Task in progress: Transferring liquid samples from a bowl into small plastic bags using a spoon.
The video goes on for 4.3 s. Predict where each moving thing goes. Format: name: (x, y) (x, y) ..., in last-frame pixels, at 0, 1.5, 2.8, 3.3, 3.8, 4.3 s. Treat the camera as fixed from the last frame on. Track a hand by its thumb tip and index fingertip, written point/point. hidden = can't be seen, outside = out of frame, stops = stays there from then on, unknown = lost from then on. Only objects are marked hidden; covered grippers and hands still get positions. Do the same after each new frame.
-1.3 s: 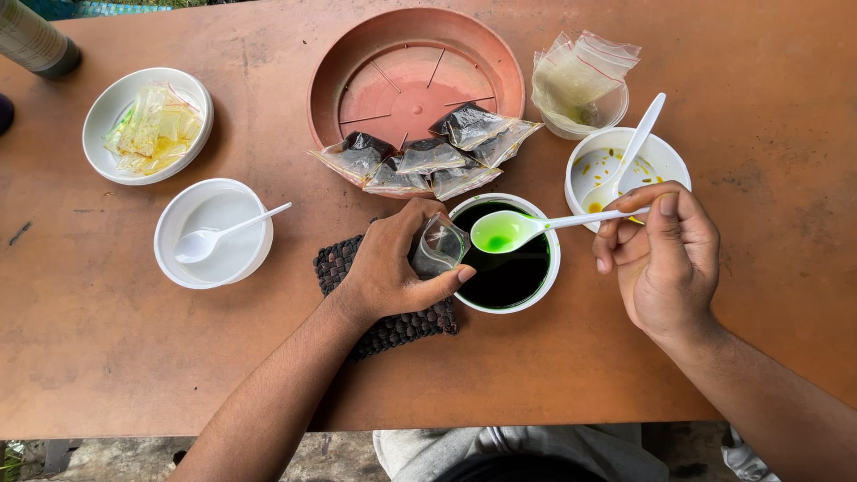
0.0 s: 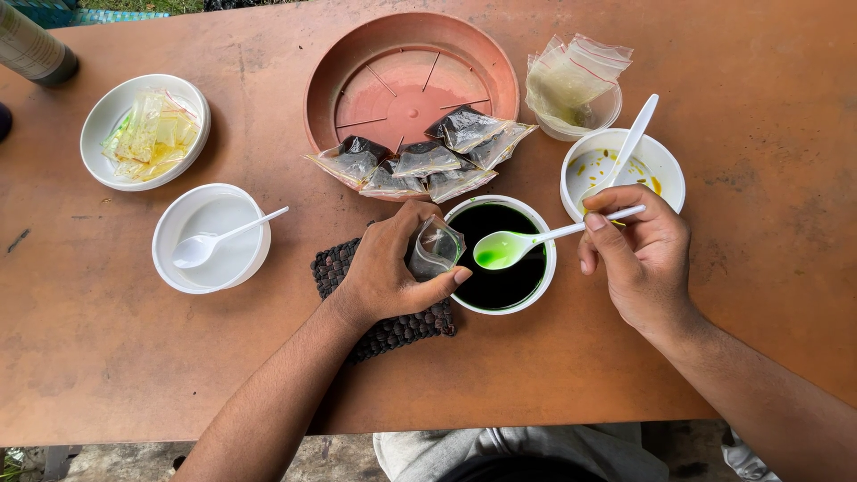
white plastic spoon with green stain: (546, 236) (542, 253) (555, 231) (514, 254) (546, 223) (544, 227)
right hand: (596, 213)/(593, 207) (586, 224)/(580, 216) (625, 215)/(623, 210) (582, 270)/(563, 266) (637, 229)/(605, 224) (624, 202)/(599, 215)

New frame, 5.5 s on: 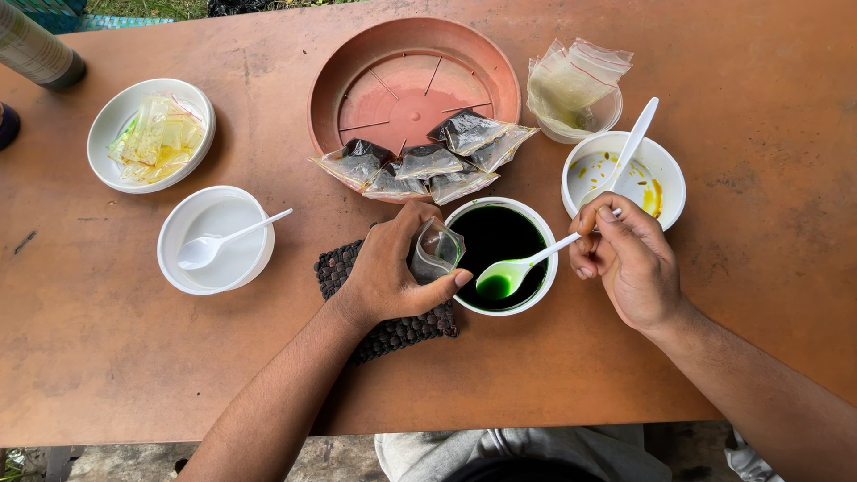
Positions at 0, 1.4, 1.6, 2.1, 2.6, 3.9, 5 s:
white plastic spoon with green stain: (538, 257) (552, 235) (541, 233) (509, 263) (539, 228) (532, 242) (540, 257)
left hand: (469, 270)/(441, 226) (474, 283)/(445, 232) (477, 286)/(448, 236) (476, 287)/(451, 232) (465, 268)/(437, 225) (450, 253)/(425, 219) (461, 260)/(429, 223)
right hand: (602, 208)/(588, 228) (643, 195)/(622, 213) (633, 204)/(603, 222) (583, 291)/(547, 277) (642, 241)/(602, 235) (603, 202)/(579, 212) (610, 198)/(596, 221)

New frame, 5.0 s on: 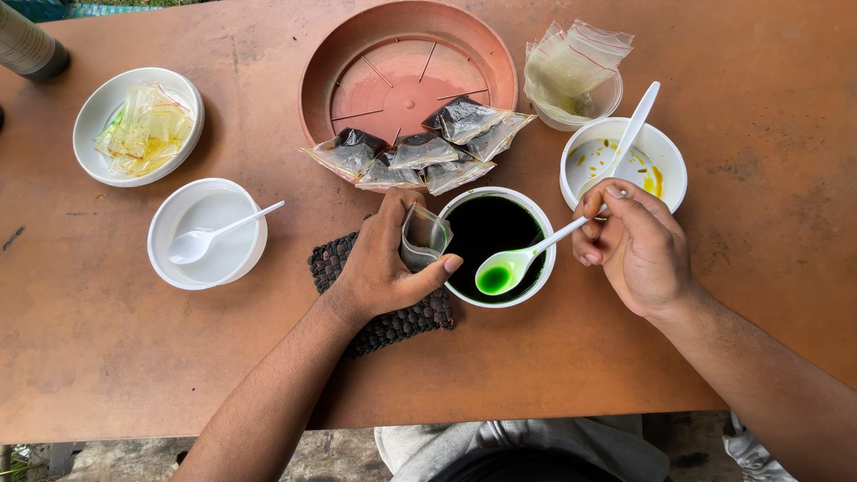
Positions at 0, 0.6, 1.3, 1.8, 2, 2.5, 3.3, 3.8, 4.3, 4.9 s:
white plastic spoon with green stain: (538, 248) (543, 219) (512, 251) (504, 262) (537, 233) (540, 222) (533, 223) (531, 242) (534, 255) (549, 239)
small clear zip bag: (424, 236) (435, 244) (433, 252) (433, 251) (433, 246) stops
left hand: (456, 252)/(423, 214) (470, 276)/(433, 221) (472, 278)/(438, 219) (470, 274)/(436, 220) stops
right hand: (610, 187)/(595, 210) (645, 190)/(611, 211) (597, 287)/(560, 271) (591, 306)/(539, 287) (643, 248)/(604, 240) (604, 197)/(592, 204) (596, 196)/(580, 198) (581, 207)/(566, 208) (580, 211)/(564, 210) (607, 193)/(588, 194)

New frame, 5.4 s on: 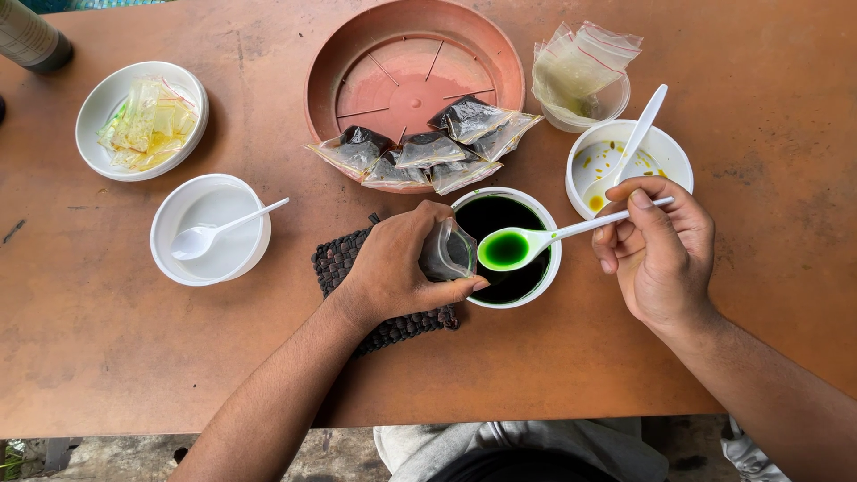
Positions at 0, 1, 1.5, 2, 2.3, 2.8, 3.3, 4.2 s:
white plastic spoon with green stain: (561, 233) (507, 257) (535, 212) (533, 221) (525, 233) (529, 248) (534, 258) (547, 220)
small clear zip bag: (449, 249) (445, 249) (441, 242) (433, 232) stops
left hand: (483, 286)/(452, 227) (479, 276)/(449, 221) (475, 267)/(441, 219) (467, 250)/(432, 208) stops
right hand: (635, 194)/(614, 201) (565, 264)/(535, 255) (623, 200)/(586, 202) (618, 189)/(583, 203) (607, 195)/(574, 211) (606, 196)/(576, 221) (607, 196)/(583, 227) (644, 186)/(609, 206)

